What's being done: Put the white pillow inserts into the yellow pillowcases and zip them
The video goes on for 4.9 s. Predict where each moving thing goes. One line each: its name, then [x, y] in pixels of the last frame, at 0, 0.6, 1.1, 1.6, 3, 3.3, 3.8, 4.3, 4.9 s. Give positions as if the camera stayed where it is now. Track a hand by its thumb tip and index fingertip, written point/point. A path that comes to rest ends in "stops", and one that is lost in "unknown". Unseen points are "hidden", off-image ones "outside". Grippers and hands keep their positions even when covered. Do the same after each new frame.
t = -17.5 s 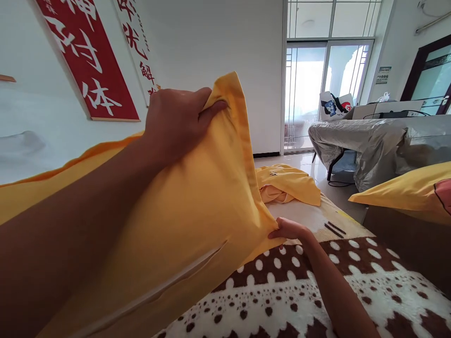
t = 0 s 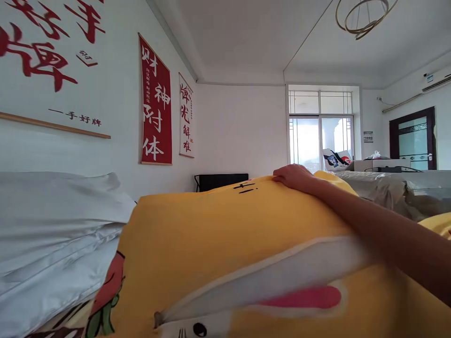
yellow bunny-print pillowcase: [247, 244] [267, 289] [277, 286] [288, 297] [289, 298] [293, 295] [283, 312] [285, 315] [267, 236]
white pillow insert: [275, 272] [273, 276] [271, 274] [284, 280] [283, 279] [283, 276] hidden hidden hidden
left hand: [272, 299]/[275, 297] [246, 279]/[248, 261] [232, 259]/[237, 262] [234, 276]/[237, 281] unknown
right hand: [276, 178]/[282, 184] [280, 248]/[283, 260] [307, 277]/[306, 270] [335, 259]/[326, 257] [329, 289]/[322, 288] [322, 277]/[322, 281] [307, 259]/[312, 263] [339, 258]/[341, 264] [354, 239]/[351, 240]

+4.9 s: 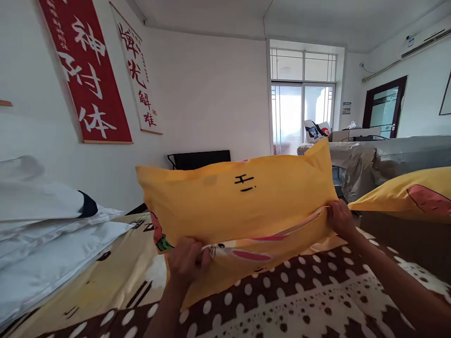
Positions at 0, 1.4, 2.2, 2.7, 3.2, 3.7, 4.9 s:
yellow bunny-print pillowcase: [243, 216] [253, 218] [253, 219] [253, 218] [252, 218] [253, 218] [250, 215]
white pillow insert: hidden hidden hidden hidden hidden [264, 252] [259, 243]
left hand: [202, 246]/[201, 252] [205, 274]/[211, 269] [203, 276]/[211, 270] [203, 275]/[211, 270] [205, 274]/[210, 270] [205, 275]/[212, 270] [214, 263]/[217, 266]
right hand: [328, 208]/[325, 209] [219, 271]/[219, 277] [221, 267]/[220, 273] [221, 269]/[222, 280] [222, 271]/[222, 279] [225, 273]/[225, 279] [226, 258]/[225, 267]

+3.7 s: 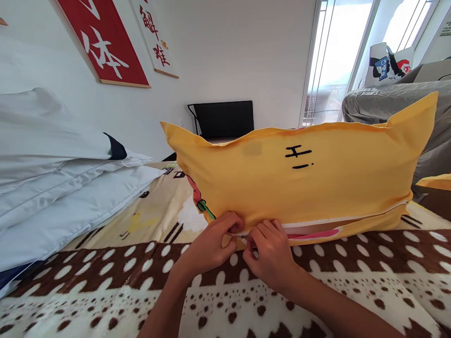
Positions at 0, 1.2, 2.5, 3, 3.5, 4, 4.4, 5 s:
yellow bunny-print pillowcase: [292, 183] [289, 179] [287, 178] [285, 178] [285, 177] [284, 177] [285, 178] [285, 183]
white pillow insert: [307, 229] [300, 216] [297, 213] [300, 209] [300, 210] [302, 210] [302, 213] [324, 218]
left hand: [229, 240]/[237, 237] [240, 229]/[244, 234] [246, 233]/[246, 231] [244, 229]/[249, 233] [244, 232]/[247, 234] [245, 227]/[250, 223] [243, 225]/[247, 227] [240, 232]/[243, 241]
right hand: [253, 241]/[253, 248] [255, 227]/[253, 235] [260, 227]/[255, 234] [261, 225]/[256, 232] [261, 227]/[256, 234] [259, 227]/[255, 235] [262, 226]/[258, 233] [285, 230]/[278, 237]

